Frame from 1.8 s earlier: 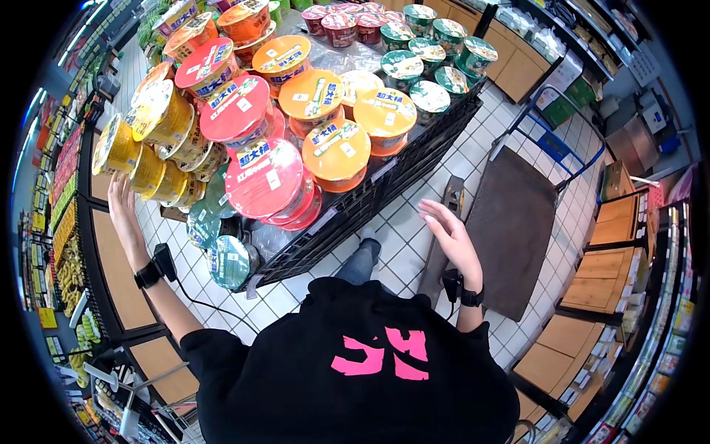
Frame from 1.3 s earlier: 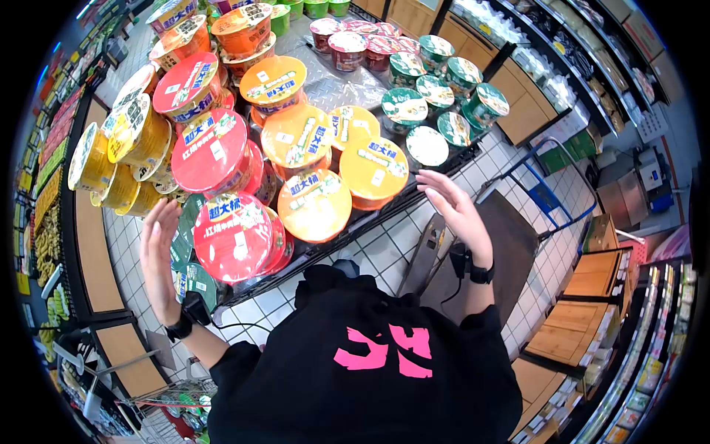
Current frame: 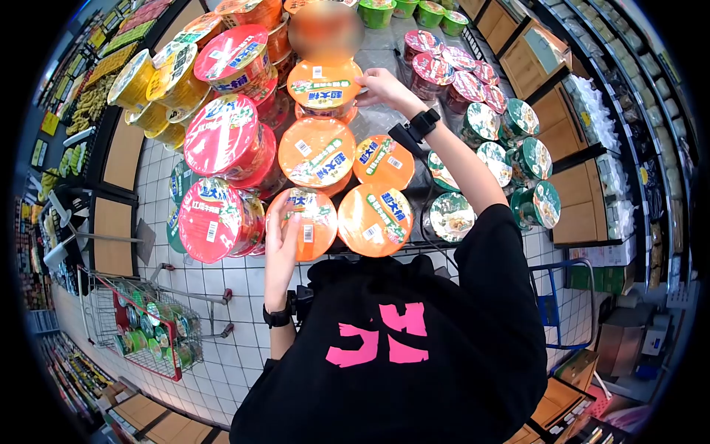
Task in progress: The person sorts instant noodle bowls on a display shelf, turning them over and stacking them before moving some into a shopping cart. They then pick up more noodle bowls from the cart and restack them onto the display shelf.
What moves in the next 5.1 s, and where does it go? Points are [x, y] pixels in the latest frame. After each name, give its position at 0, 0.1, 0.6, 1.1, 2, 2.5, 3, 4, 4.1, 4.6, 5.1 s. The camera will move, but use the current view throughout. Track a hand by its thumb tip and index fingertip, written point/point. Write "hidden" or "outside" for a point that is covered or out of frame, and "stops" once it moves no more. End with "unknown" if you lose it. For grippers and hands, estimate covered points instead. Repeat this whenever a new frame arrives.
orange noodle bowl: [325, 85] [329, 84] [382, 77] [398, 94] [389, 103] [387, 104] [386, 104] [410, 83] stops
orange noodle bowl: [317, 153] [317, 153] [317, 153] [317, 153] [317, 153] [317, 153] [321, 147] [359, 104] [372, 88] [411, 36] [401, 35]
left hand: [298, 215]/[289, 191] [299, 209]/[288, 187] [310, 191]/[289, 165] [310, 182]/[290, 160] [303, 171]/[287, 151] [301, 168]/[287, 150] [302, 161]/[285, 148] [329, 149]/[306, 123] [341, 134]/[317, 107] [384, 48]/[374, 37] [378, 47]/[364, 43]
right hand: [355, 75]/[357, 82] [359, 74]/[361, 80] [411, 74]/[410, 82] [426, 92]/[428, 101] [411, 111]/[420, 99] [396, 92]/[405, 80] [386, 106]/[399, 79] [383, 134]/[377, 90] [395, 118]/[387, 84] [420, 40]/[415, 34] [405, 39]/[403, 36]

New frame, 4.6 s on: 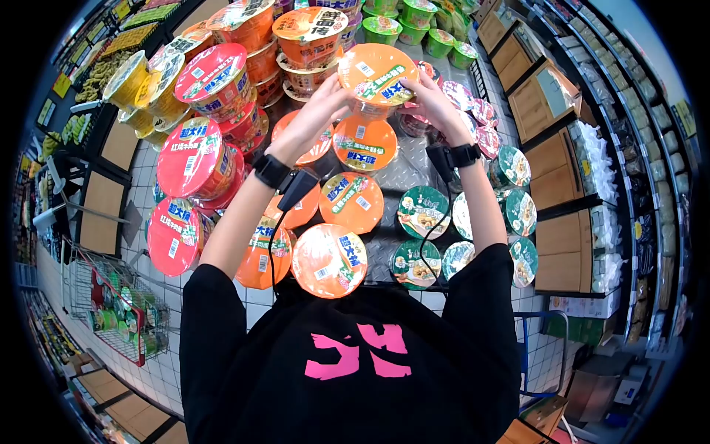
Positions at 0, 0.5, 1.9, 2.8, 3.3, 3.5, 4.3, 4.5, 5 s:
orange noodle bowl: [304, 138] [304, 138] [305, 132] [336, 89] [381, 55] [379, 55] [380, 60] stops
left hand: [353, 89]/[351, 72] [359, 80]/[350, 73] [296, 102]/[300, 106] [326, 69]/[332, 67] [352, 56]/[351, 53] [349, 54]/[353, 52] [358, 122]/[354, 127] [356, 122]/[352, 125] [350, 115]/[349, 119]
right hand: [403, 77]/[401, 69] [395, 72]/[396, 68] [312, 149]/[314, 155] [385, 98]/[384, 89] [408, 57]/[409, 51] [409, 55]/[408, 51] [388, 131]/[386, 132] [390, 134]/[387, 134] [390, 138]/[388, 142]

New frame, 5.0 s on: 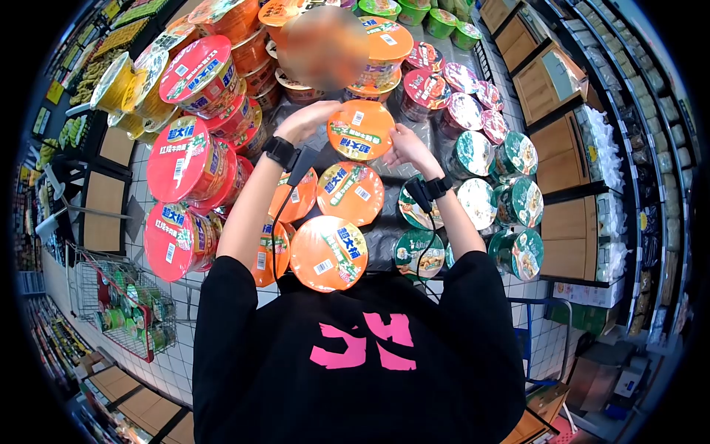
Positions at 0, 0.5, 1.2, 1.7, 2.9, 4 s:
orange noodle bowl: [294, 194] [287, 190] [283, 173] [287, 129] [384, 0] [348, 42]
left hand: [346, 104]/[347, 107] [293, 141]/[286, 144] [284, 134]/[268, 137] [257, 92]/[261, 87] [350, 2]/outside [275, 112]/[293, 87]
right hand: [391, 126]/[389, 129] [316, 203]/[307, 157] [302, 197]/[306, 139] [320, 145]/[327, 77] [433, 9]/outside [314, 150]/[307, 138]

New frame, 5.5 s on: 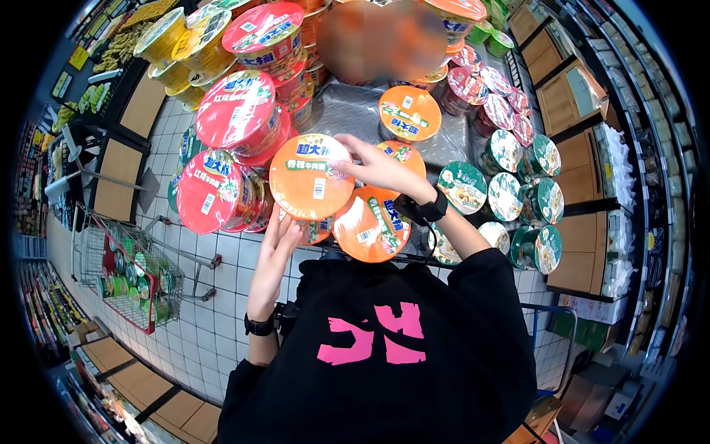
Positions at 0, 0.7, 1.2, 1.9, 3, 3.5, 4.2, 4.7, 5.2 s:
orange noodle bowl: [312, 176] [402, 104] [419, 93] stops
orange noodle bowl: [314, 230] [314, 230] [314, 230] [314, 230] [302, 212] [306, 199] [361, 153] [396, 159] [404, 164]
left hand: [294, 226]/[281, 201] [348, 121]/[359, 111] [374, 94]/[384, 89] [351, 176]/[346, 165] [287, 228]/[294, 237] [293, 215]/[300, 226] [323, 164]/[326, 176] [357, 152]/[352, 166] [368, 146]/[360, 159]
right hand: [333, 164]/[334, 141] [441, 103]/[441, 88] [450, 99]/[454, 86] [417, 167]/[424, 164] [308, 202]/[325, 188] [306, 177]/[323, 174] [404, 129]/[399, 128] [439, 149]/[437, 157] [440, 151]/[438, 167]

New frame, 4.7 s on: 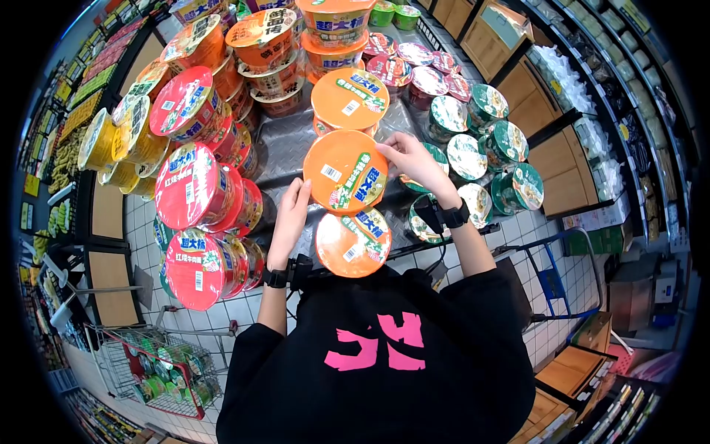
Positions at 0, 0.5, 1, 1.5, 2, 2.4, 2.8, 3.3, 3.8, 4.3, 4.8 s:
left hand: [308, 180]/[309, 193] [316, 170]/[315, 184] [312, 219]/[309, 217] [329, 250]/[326, 243] [267, 285]/[275, 282] [180, 299]/[186, 297] [120, 239]/[132, 227] [132, 174]/[147, 156] [160, 149]/[180, 145] [164, 156]/[187, 154] [180, 164]/[194, 161]
right hand: [380, 144]/[383, 151] [384, 145]/[388, 159] [394, 183]/[401, 194] [381, 229]/[391, 231] [387, 256]/[405, 266] [390, 243]/[395, 258] [290, 231]/[293, 227] [195, 90]/[223, 84] [202, 80]/[215, 82] [222, 72]/[226, 94] [263, 156]/[243, 142]

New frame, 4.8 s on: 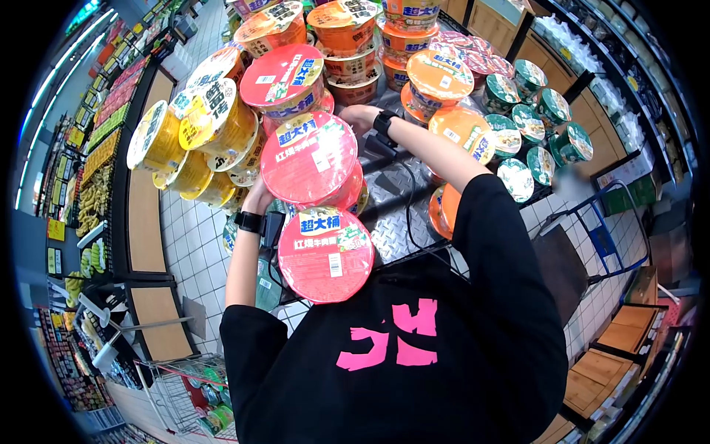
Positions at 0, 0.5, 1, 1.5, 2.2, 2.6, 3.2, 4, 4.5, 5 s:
stack of red noodle bowls: [288, 91] [320, 79] [351, 78] [345, 83] [361, 76] [343, 72] stops
left hand: [271, 151]/[283, 150] [275, 149]/[287, 149] [282, 142]/[294, 143] [284, 144]/[295, 146] [289, 143]/[301, 145] [263, 171]/[285, 170] [267, 245]/[283, 234] [292, 241]/[306, 234] [219, 229]/[232, 212] [214, 184]/[226, 180]
right hand: [353, 141]/[329, 130] [347, 125]/[339, 121] [377, 116]/[369, 118] [366, 138]/[358, 133] [391, 127]/[397, 107] [396, 125]/[393, 114] [376, 179]/[377, 164] [363, 199]/[358, 192] [366, 196]/[362, 186] [375, 169]/[377, 168]

